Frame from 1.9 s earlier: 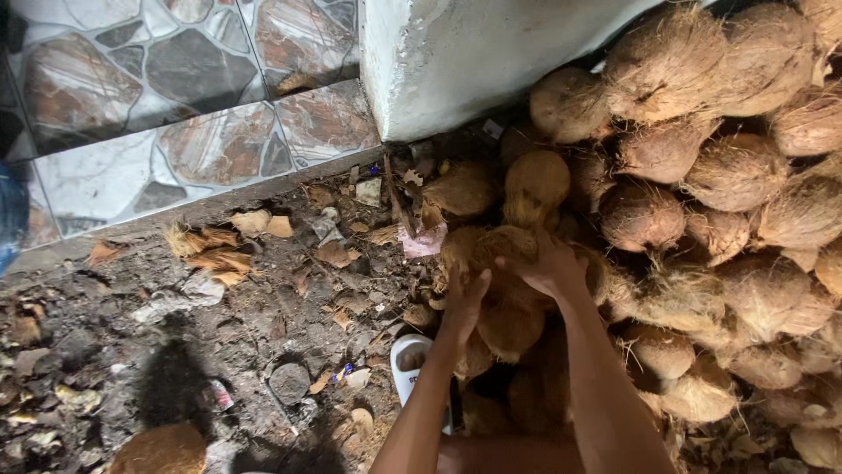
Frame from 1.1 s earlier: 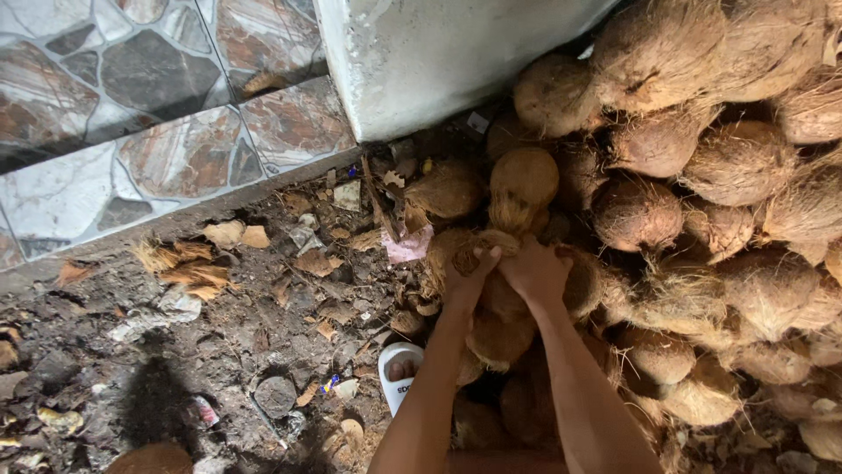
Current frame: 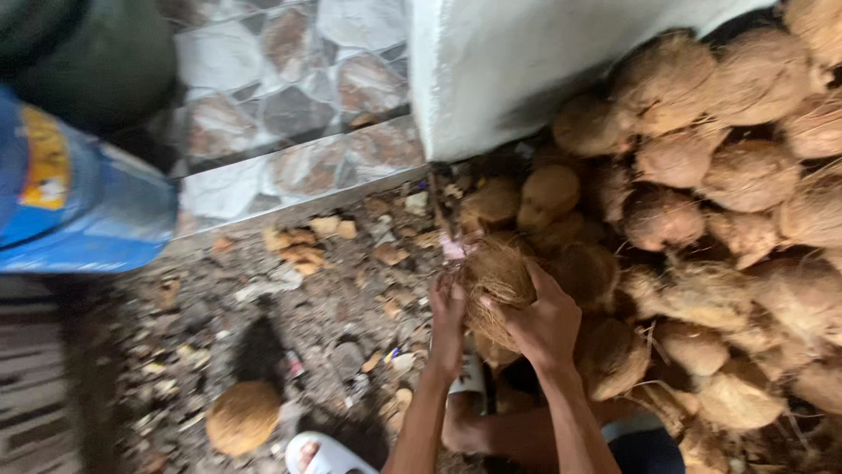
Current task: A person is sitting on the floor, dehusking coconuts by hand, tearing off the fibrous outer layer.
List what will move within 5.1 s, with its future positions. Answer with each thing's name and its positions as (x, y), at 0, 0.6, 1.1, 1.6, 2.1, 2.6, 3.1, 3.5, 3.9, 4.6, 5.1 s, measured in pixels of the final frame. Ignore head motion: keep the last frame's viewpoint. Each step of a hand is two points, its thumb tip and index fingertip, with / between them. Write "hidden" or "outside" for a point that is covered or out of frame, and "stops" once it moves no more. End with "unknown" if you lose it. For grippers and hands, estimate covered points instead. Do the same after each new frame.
brown fibrous coconut: (495, 287) outside outside outside outside outside outside outside outside outside outside
left hand: (460, 282)/(436, 275) (321, 464)/(389, 430) outside/(376, 464) outside outside outside outside outside outside outside outside
right hand: (483, 300)/(525, 266) outside/(369, 439) outside/(472, 449) outside outside outside outside outside outside outside outside

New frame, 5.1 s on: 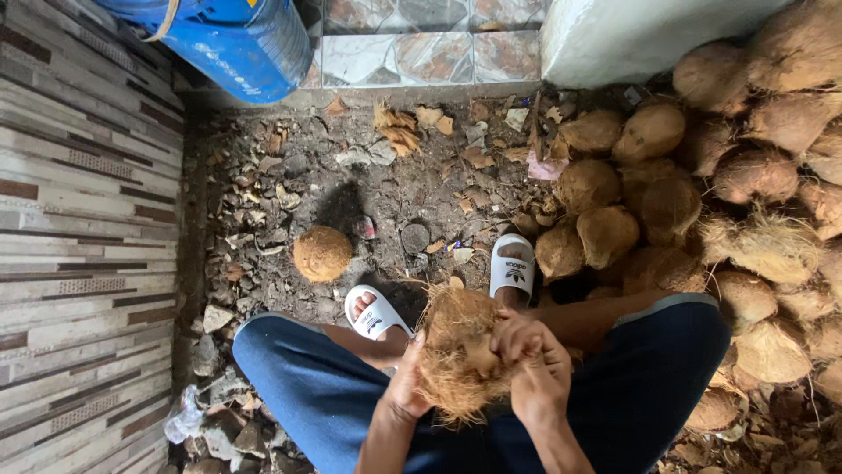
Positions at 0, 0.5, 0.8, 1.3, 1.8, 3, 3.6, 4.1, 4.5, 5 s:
brown fibrous coconut: (460, 353) (456, 363) (457, 365) (458, 367) (459, 373) (453, 371) (455, 373) (448, 372) (456, 377) (450, 373)
left hand: (424, 339)/(466, 335) (427, 339)/(469, 342) (422, 344)/(464, 346) (428, 348)/(462, 342) (429, 358)/(464, 342) (418, 351)/(460, 335) (424, 352)/(468, 347) (418, 350)/(455, 334) (425, 359)/(462, 343) (419, 349)/(455, 341)
right hand: (536, 347)/(515, 367) (495, 397)/(473, 368) (525, 344)/(506, 371) (504, 383)/(501, 387) (550, 308)/(554, 369) (554, 306)/(528, 352) (531, 303)/(534, 347) (483, 381)/(471, 352) (542, 300)/(523, 341) (493, 359)/(474, 346)

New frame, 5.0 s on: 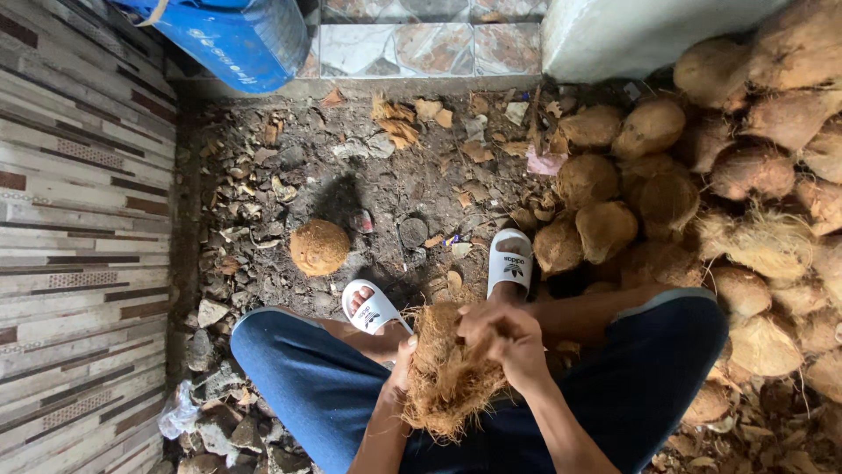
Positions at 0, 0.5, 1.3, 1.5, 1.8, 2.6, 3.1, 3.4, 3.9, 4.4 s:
strip of coconut husk fiber: hidden (547, 292) (532, 280) (535, 272) (544, 276) (552, 267) (558, 277) (571, 298) (552, 266) (579, 287)
left hand: (417, 343)/(453, 335) (418, 349)/(458, 347) (419, 356)/(462, 348) (418, 348)/(454, 345) (416, 351)/(450, 345) (419, 351)/(456, 341) (412, 347)/(453, 341) (442, 337)/(444, 342) (391, 358)/(433, 357) (425, 340)/(416, 336)
right hand: (496, 353)/(475, 341) (523, 300)/(536, 311) (536, 277)/(528, 305) (574, 304)/(515, 289) (518, 292)/(511, 321) (530, 297)/(517, 323) (534, 301)/(517, 323) (549, 294)/(529, 327) (538, 283)/(517, 313) (553, 294)/(527, 323)

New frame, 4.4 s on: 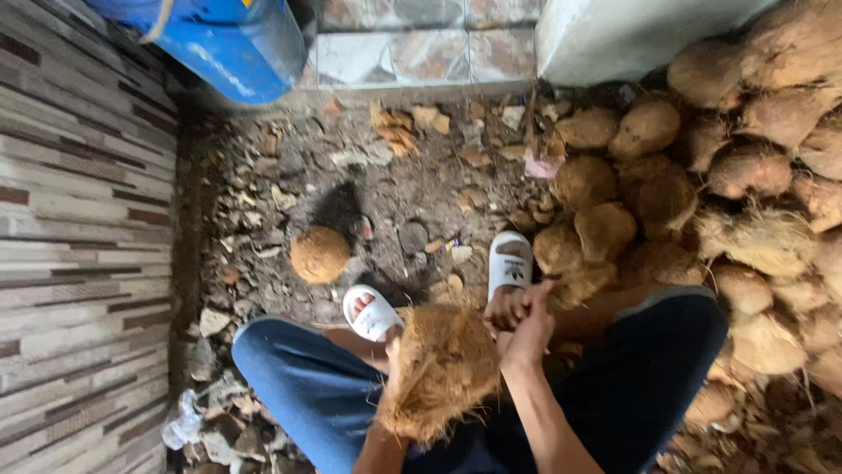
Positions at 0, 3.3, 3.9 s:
brown fibrous coconut: (441, 369) (454, 328) (483, 332)
strip of coconut husk fiber: (576, 282) (406, 123) (406, 123)
left hand: (426, 338)/(417, 334) (417, 327)/(440, 323) (413, 312)/(439, 306)
right hand: (551, 289)/(526, 319) (447, 248)/(433, 232) (514, 286)/(492, 283)

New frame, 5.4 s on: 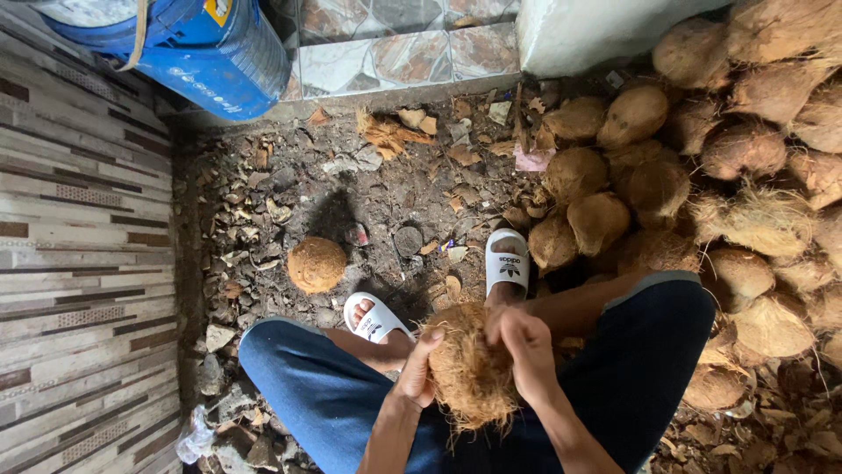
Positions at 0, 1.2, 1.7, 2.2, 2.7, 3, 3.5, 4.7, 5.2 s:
right hand: (511, 334)/(497, 353) (510, 362)/(494, 370) (503, 332)/(505, 370) (502, 353)/(499, 365) (513, 321)/(521, 366) (529, 307)/(521, 353) (470, 350)/(491, 374) (475, 351)/(488, 372) (542, 293)/(533, 345)

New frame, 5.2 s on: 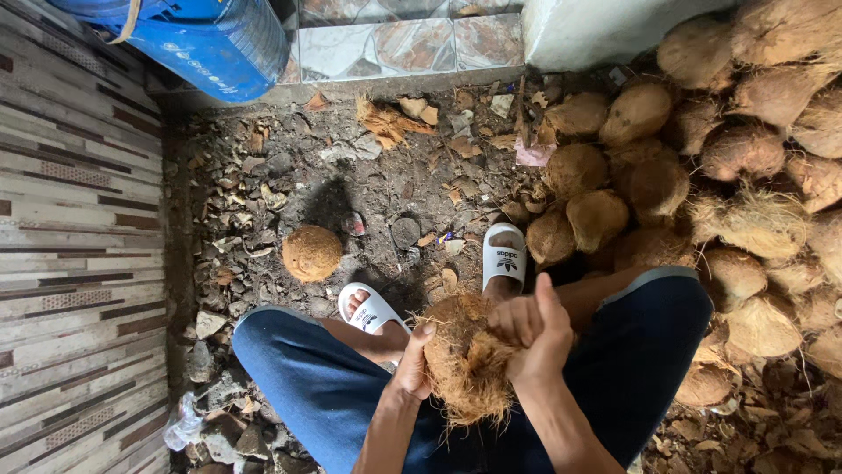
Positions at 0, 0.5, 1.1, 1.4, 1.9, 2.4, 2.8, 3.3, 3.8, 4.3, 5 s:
brown fibrous coconut: (467, 355) (470, 352) (464, 351) (466, 350) (459, 351) (458, 350) (462, 348) (448, 349) (460, 353) stops
left hand: (432, 336)/(462, 322) (435, 330)/(473, 322) (428, 337)/(454, 319) (430, 338)/(458, 303) (439, 336)/(448, 308) (428, 339)/(450, 305) (430, 339)/(451, 311) (417, 328)/(453, 305) (433, 336)/(455, 315) (424, 328)/(443, 304) (428, 330)/(454, 305)
right hand: (546, 288)/(535, 340) (572, 310)/(531, 339) (562, 288)/(540, 339) (577, 294)/(556, 349) (536, 338)/(503, 354) (537, 302)/(516, 343) (564, 289)/(547, 337) (477, 363)/(460, 331) (512, 305)/(504, 334) (499, 336)/(463, 321) (521, 296)/(519, 336)

